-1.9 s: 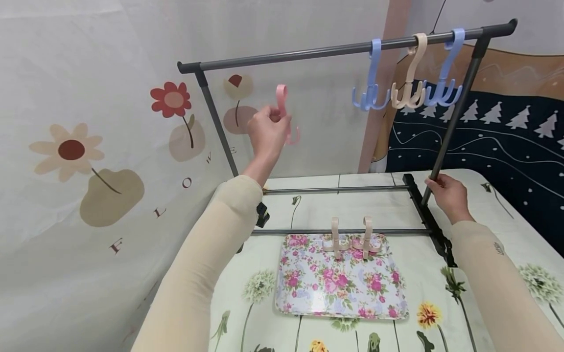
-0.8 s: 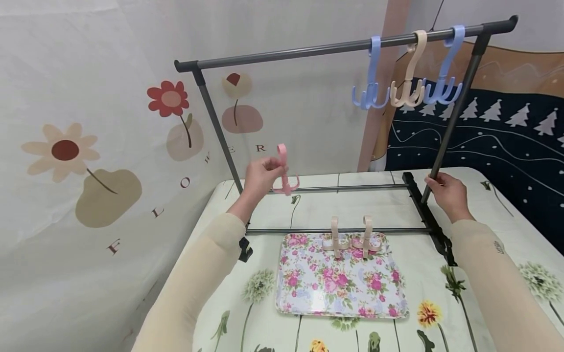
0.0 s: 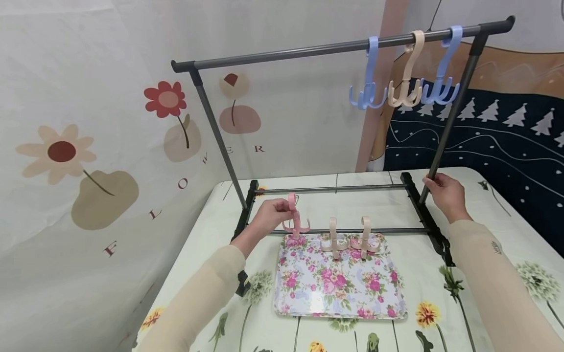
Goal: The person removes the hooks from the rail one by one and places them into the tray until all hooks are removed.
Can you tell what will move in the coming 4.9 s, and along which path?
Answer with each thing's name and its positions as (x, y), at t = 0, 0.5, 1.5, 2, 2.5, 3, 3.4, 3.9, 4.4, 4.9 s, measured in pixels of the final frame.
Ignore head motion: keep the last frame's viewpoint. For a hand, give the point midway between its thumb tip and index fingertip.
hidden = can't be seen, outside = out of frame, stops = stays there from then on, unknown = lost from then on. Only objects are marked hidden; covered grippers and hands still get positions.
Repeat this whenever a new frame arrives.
pink plastic hook: (295, 216) (301, 235) (305, 241) stops
left hand: (288, 214) (295, 228) (287, 229) (255, 195) (230, 172) (218, 162) (220, 157) stops
right hand: (420, 177) (420, 178) (420, 178) (420, 178) (420, 177) (419, 178) (420, 178) (426, 169) (449, 130) (456, 77)

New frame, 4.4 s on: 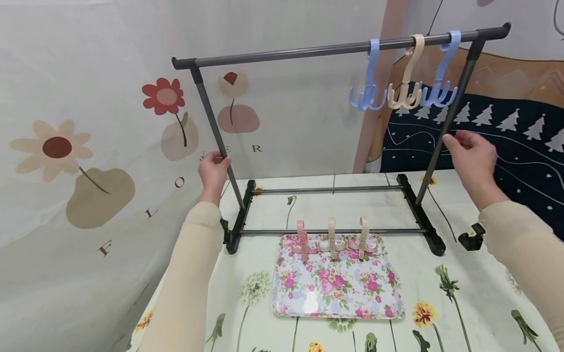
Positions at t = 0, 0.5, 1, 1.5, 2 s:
right hand: (445, 133) (454, 81) (438, 67) (430, 73) (432, 65)

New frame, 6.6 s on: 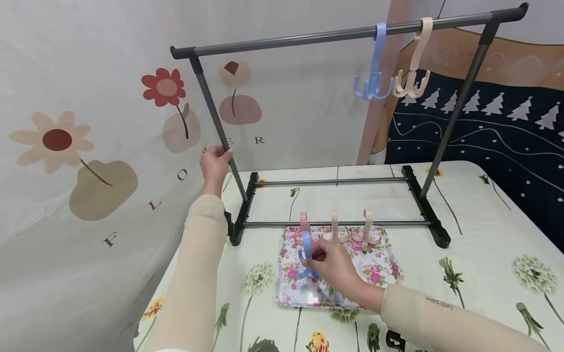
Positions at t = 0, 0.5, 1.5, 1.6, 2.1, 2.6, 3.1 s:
blue plastic hook: (308, 257) (301, 265) (298, 270) stops
right hand: (298, 262) (293, 268) (292, 265) (294, 263) (312, 227) (346, 167) (390, 107)

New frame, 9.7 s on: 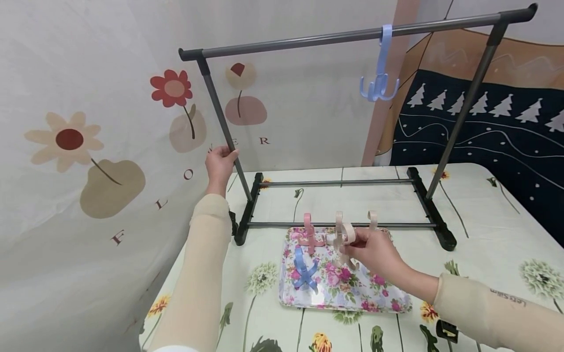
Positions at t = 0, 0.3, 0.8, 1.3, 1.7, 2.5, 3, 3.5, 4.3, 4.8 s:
beige plastic hook: (345, 245) (343, 258) (342, 266) stops
right hand: (336, 250) (335, 260) (334, 267) (334, 266) (336, 258) (355, 208) (377, 149) (390, 105) (388, 63) (373, 61)

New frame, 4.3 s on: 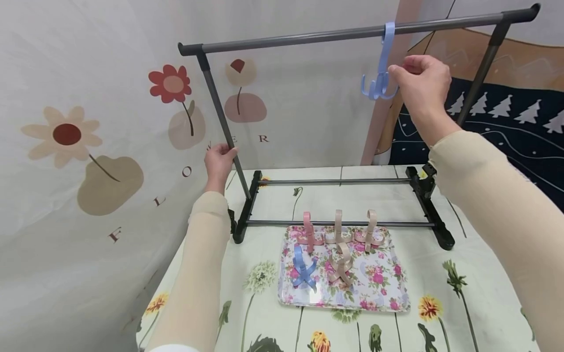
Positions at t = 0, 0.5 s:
right hand: (391, 61) (375, 60)

